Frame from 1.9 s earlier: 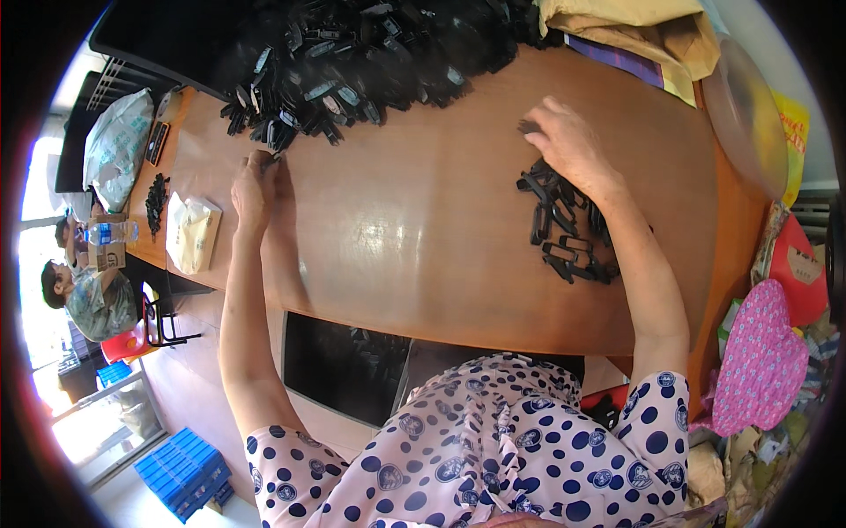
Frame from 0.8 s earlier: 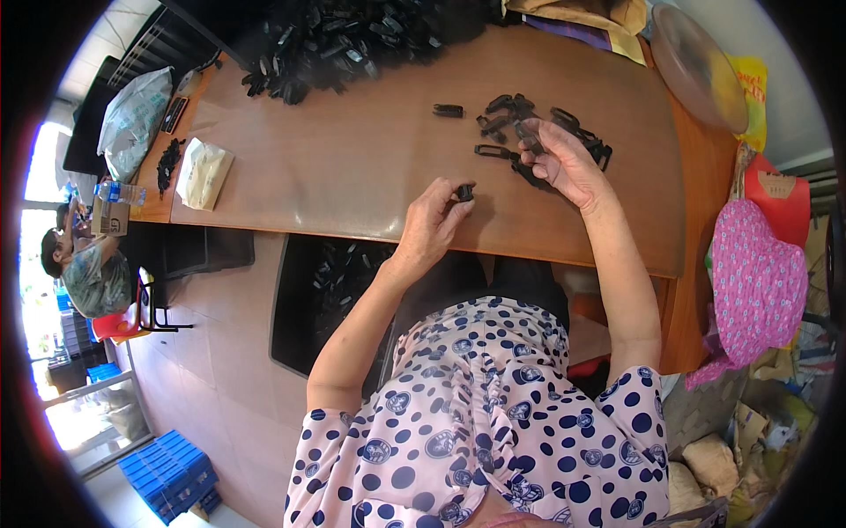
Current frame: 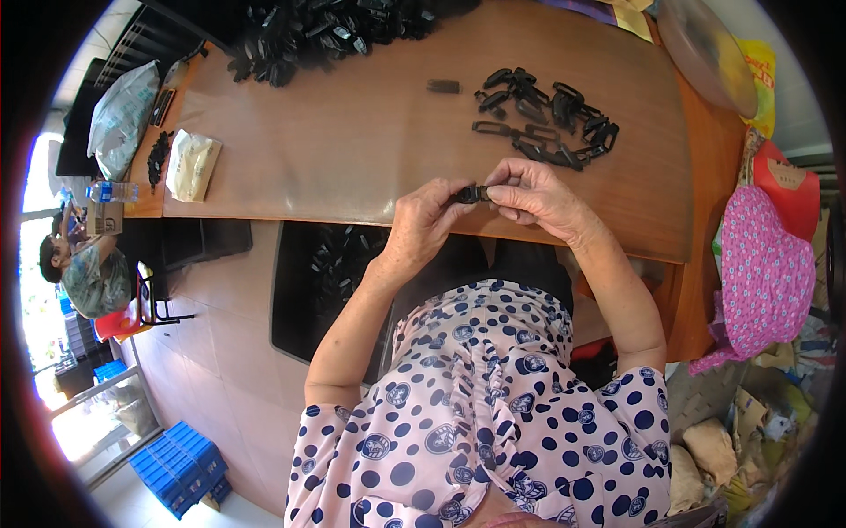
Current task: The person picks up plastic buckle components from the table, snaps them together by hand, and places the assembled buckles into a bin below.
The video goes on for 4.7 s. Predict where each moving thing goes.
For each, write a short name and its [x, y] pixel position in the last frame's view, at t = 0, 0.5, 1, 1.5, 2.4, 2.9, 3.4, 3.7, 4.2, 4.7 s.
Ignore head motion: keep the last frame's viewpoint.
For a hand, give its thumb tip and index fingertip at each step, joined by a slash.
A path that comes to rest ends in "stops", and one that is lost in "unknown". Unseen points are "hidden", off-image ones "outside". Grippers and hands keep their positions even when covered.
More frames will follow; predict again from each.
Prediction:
black buckle body: [443, 86] [443, 86] [443, 86] [444, 99] [456, 197] [453, 184] [376, 164] hidden hidden hidden
black buckle loop piece: [493, 128] [493, 128] [493, 128] [490, 115] [473, 198] [462, 198] hidden hidden hidden hidden
black buckle loop piece: hidden hidden hidden hidden [476, 92] [476, 92] [476, 92] [476, 92] [497, 100] [527, 116]
left hand: [466, 204]/[465, 185] [464, 206]/[463, 186] [462, 134]/[479, 146] [445, 111]/[445, 97] [453, 207]/[452, 189] [452, 192]/[447, 182] [375, 133]/[387, 137] [319, 78]/[310, 89] [341, 66]/[324, 72] [337, 77]/[324, 67]
right hand: [491, 191]/[492, 190] [473, 188]/[468, 193] [468, 165]/[457, 171] [492, 129]/[496, 116] [478, 198]/[482, 198] [460, 176]/[427, 191] [432, 160]/[430, 155] [502, 108]/[501, 97] [500, 109]/[509, 97] [528, 104]/[522, 111]

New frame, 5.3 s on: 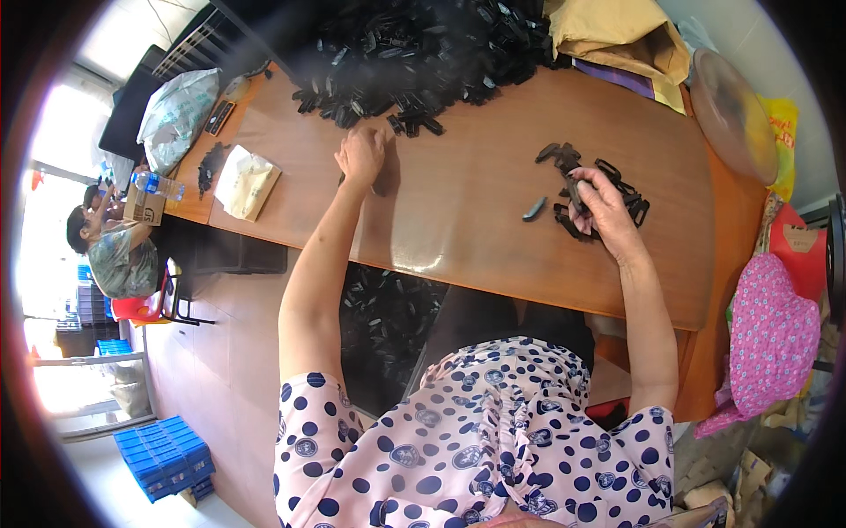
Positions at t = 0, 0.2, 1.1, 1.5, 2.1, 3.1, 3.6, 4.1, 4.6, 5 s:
black buckle body: hidden [381, 116] [487, 236] [500, 251] [500, 281] [497, 295] [480, 281] [432, 227] hidden hidden
black buckle loop piece: [576, 194] [564, 201] [515, 236] [521, 256] [513, 283] [508, 295] [490, 291] hidden hidden hidden
black buckle body: hidden hidden hidden hidden hidden hidden [423, 128] [423, 128] [420, 128] [500, 212]
left hand: [383, 131]/[376, 131] [391, 119]/[381, 122] [489, 247]/[489, 228] [498, 263]/[498, 246] [497, 291]/[498, 274] [497, 303]/[497, 284] [478, 291]/[479, 276] [441, 226]/[441, 217] [416, 136]/[418, 123] [503, 224]/[499, 200]
right hand: [581, 184]/[573, 179] [573, 188]/[564, 187] [525, 247]/[528, 236] [531, 266]/[534, 250] [518, 284]/[519, 283] [516, 294]/[518, 291] [488, 294]/[461, 282] [494, 248]/[492, 238] [516, 217]/[520, 206] [537, 209]/[545, 206]

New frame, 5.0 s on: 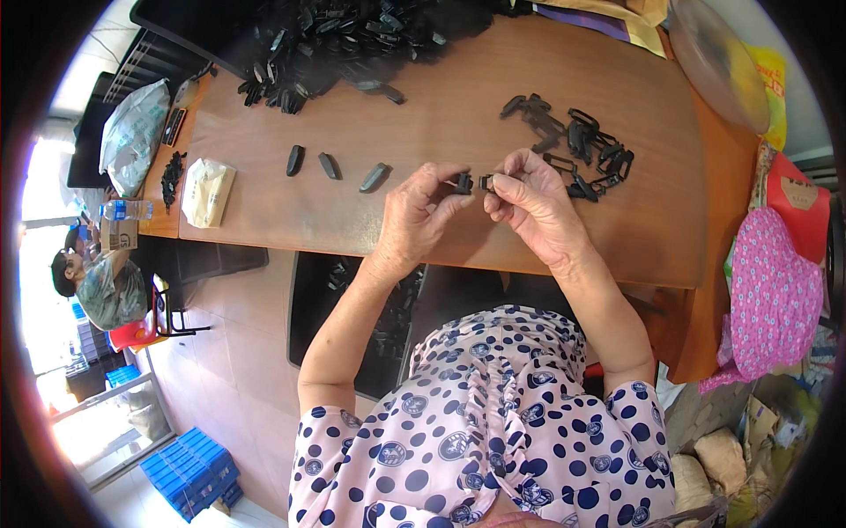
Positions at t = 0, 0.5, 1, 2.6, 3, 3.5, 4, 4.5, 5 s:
black buckle loop piece: [488, 183] [495, 228] [493, 251] hidden hidden hidden hidden hidden hidden
black buckle body: [463, 183] [478, 224] [483, 245] hidden hidden hidden hidden hidden hidden
black buckle body: hidden hidden hidden [395, 107] [415, 99] [467, 174] [489, 205] [477, 240] [486, 228]
black buckle loop piece: hidden hidden hidden [542, 173] [542, 123] [503, 178] [511, 210] [492, 238] [495, 246]
black buckle body: hidden hidden hidden [411, 133] [439, 158] stops
left hand: [467, 197]/[459, 171] [476, 236]/[472, 215] [485, 261]/[481, 245] [383, 101]/[393, 102] [406, 98]/[412, 92] [465, 179]/[478, 166] [482, 218]/[485, 202] [475, 245]/[478, 231] [476, 231]/[484, 213]
right hand: [501, 178]/[511, 172] [501, 223]/[510, 216] [491, 246]/[486, 245] [543, 183]/[539, 170] [551, 128]/[542, 113] [518, 175]/[509, 171] [515, 209]/[513, 206] [497, 239]/[507, 237] [493, 231]/[468, 246]

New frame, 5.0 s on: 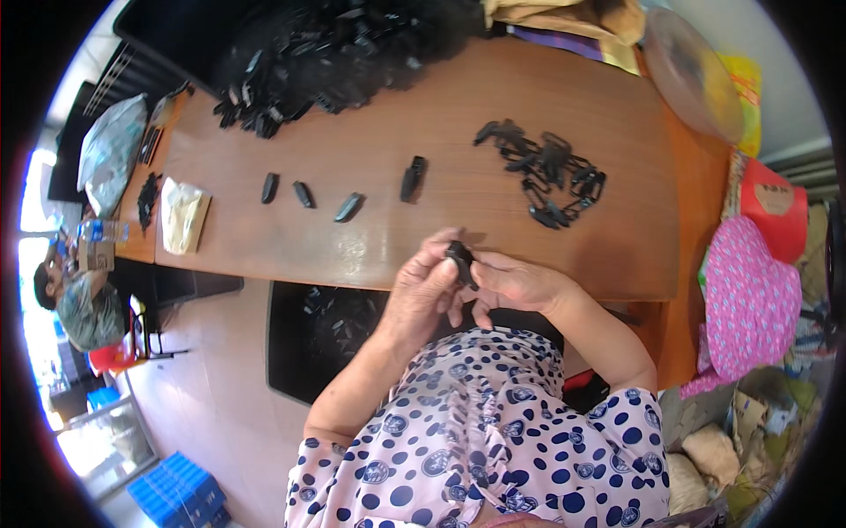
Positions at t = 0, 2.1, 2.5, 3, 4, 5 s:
black buckle body: [418, 170] hidden [375, 176] [448, 221] [458, 281] hidden
black buckle body: [410, 183] [396, 212] [400, 223] [400, 223] [400, 223] [428, 216]
black buckle loop piece: hidden [473, 223] [475, 217] [477, 222] [470, 280] hidden
left hand: [449, 260]/[456, 240] [413, 209]/[400, 192] [369, 179]/[377, 162] [441, 230]/[445, 206] [451, 287]/[457, 269] [440, 224]/[427, 212]
right hand: [466, 259]/[442, 274] [465, 229]/[470, 216] [466, 222]/[471, 210] [472, 230]/[479, 216] [476, 281]/[481, 275] [514, 232]/[519, 206]

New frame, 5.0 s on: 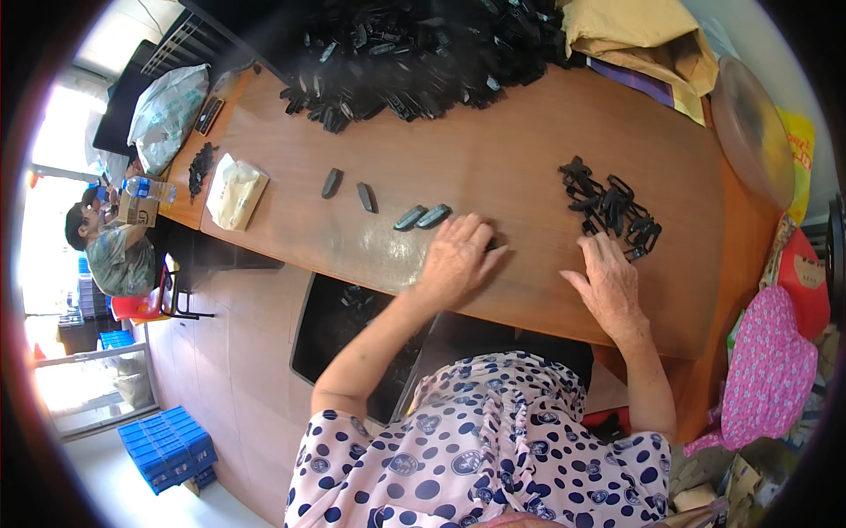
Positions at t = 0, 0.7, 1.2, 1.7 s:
black buckle body: [490, 242] [427, 220] stops
black buckle body: hidden [390, 104] [506, 222] [533, 279]
black buckle loop piece: hidden [621, 254] [604, 249] [564, 275]
left hand: [500, 251]/[491, 237] [385, 111]/[389, 97] [506, 216]/[509, 196] [538, 294]/[538, 268]
right hand: [569, 271]/[579, 247] [621, 230]/[622, 220] [623, 236]/[622, 217] [594, 274]/[589, 258]

